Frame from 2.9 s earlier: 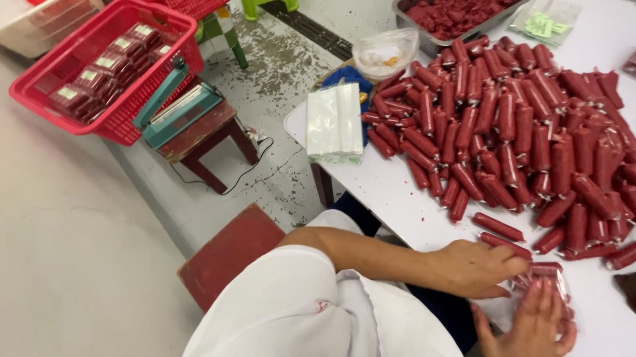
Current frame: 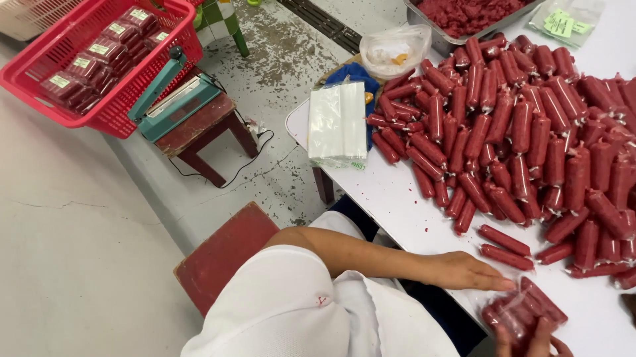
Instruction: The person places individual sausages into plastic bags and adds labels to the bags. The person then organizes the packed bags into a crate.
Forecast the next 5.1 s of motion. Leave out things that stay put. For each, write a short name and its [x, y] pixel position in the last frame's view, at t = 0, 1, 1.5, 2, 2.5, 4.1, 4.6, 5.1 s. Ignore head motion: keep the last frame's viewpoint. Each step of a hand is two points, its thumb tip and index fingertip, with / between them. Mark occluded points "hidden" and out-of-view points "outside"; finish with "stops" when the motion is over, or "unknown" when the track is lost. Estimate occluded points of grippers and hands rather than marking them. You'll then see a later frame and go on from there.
clear bag of sausages: [522, 312] [520, 304] [520, 304] [520, 300] [521, 304] [521, 313] stops
left hand: [511, 285]/[503, 279] [529, 319]/[534, 286] [536, 312]/[540, 275] [514, 314]/[539, 276] [501, 297]/[531, 259] [449, 250]/[461, 249] [445, 245]/[460, 246] [446, 243]/[461, 245]
right hand: [494, 325]/[547, 320] [484, 317]/[530, 295] [485, 305]/[540, 295] [485, 297]/[544, 291] [481, 304]/[536, 288] unknown

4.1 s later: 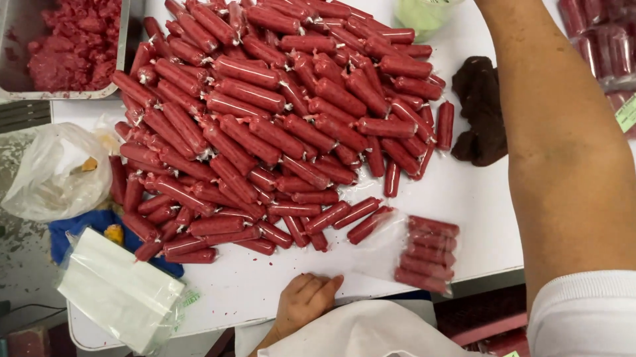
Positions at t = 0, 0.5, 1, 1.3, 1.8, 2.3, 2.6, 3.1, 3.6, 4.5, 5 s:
clear bag of sausages: [422, 254] [422, 254] [422, 254] [422, 254] [417, 256] [430, 236] [442, 243] [441, 235] [431, 240] [440, 244] [451, 234]
green paper label: hidden hidden hidden [403, 184] [329, 240] [386, 264] [419, 244] [435, 249] [445, 255] [454, 261] [458, 250]
left hand: [331, 287]/[337, 276] [325, 282]/[334, 274] [323, 286]/[333, 278] [374, 280]/[361, 241] [334, 253]/[328, 250] [381, 270]/[376, 272] [411, 253]/[411, 248] [427, 256]/[428, 257] [384, 278]/[375, 282] [300, 312]/[285, 332] [348, 349]/[355, 333]

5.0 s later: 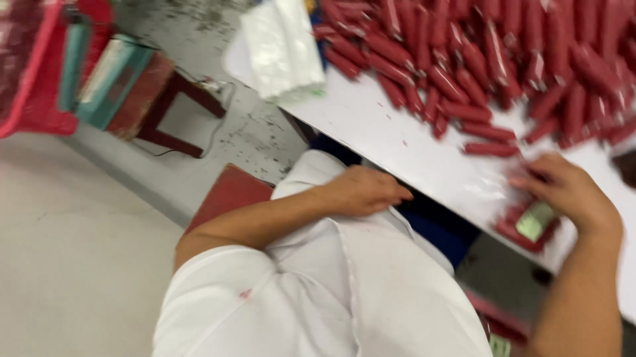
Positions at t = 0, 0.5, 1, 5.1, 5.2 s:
clear bag of sausages: [525, 220] [535, 192] [536, 217] hidden hidden
left hand: [395, 201]/[413, 194] [498, 211]/[527, 146] [505, 211]/[525, 180] [299, 102]/[293, 81] [294, 96]/[291, 87]
right hand: [519, 182]/[535, 184] [580, 204]/[576, 214] [551, 235]/[554, 243] unknown

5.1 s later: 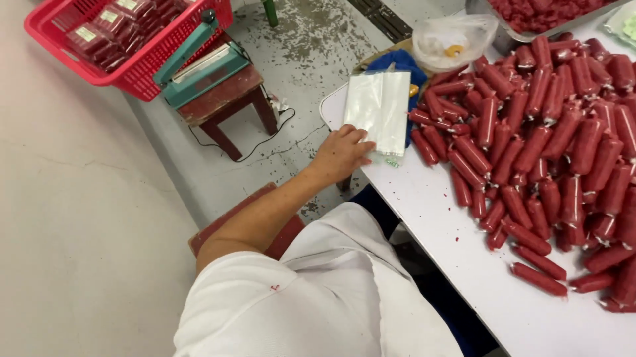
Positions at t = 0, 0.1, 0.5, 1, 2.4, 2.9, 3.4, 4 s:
empty clear plastic bag: hidden hidden hidden hidden [389, 204] [403, 216] [383, 213] [414, 205]
stack of plastic bags: [378, 112] [374, 110] [370, 112] [370, 112] [363, 122] stops
left hand: [372, 160]/[376, 142] [370, 153]/[370, 145] [387, 142]/[383, 143] [383, 130]/[381, 130] unknown

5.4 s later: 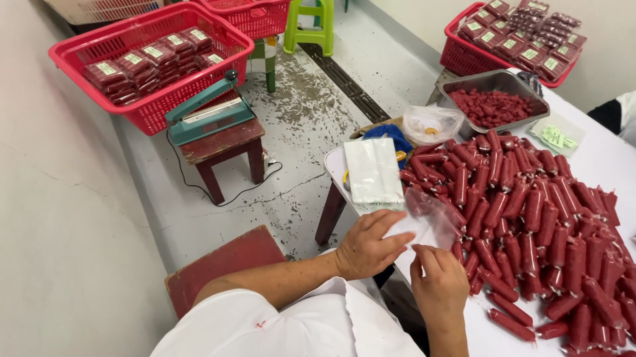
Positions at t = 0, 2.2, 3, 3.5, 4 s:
empty clear plastic bag: [425, 228] outside outside outside hidden
left hand: [405, 244]/[412, 234] [402, 266]/[408, 259] outside outside outside
right hand: [422, 253]/[417, 246] outside outside outside unknown

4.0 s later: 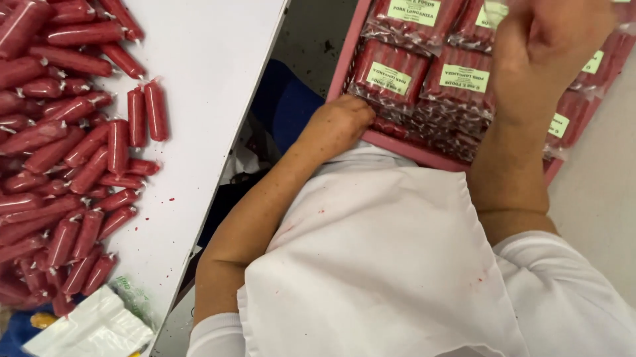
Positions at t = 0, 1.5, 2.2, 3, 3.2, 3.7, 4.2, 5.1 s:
empty clear plastic bag: hidden [455, 160] [488, 97] outside outside [202, 19] [196, 20] outside
labeled sausage pack: [397, 129] [396, 127] [386, 87] [380, 72] stops
small bunch of red sausages: [146, 114] [146, 114] [146, 114] [146, 114] [146, 114] [144, 104] [173, 94] [162, 90]
left hand: [362, 120]/[367, 119] [374, 134]/[385, 111] [379, 86]/[374, 76] [365, 101]/[361, 102] [327, 95]/[267, 60] [159, 127]/[138, 102] [191, 116]/[166, 86] [177, 104]/[165, 105]

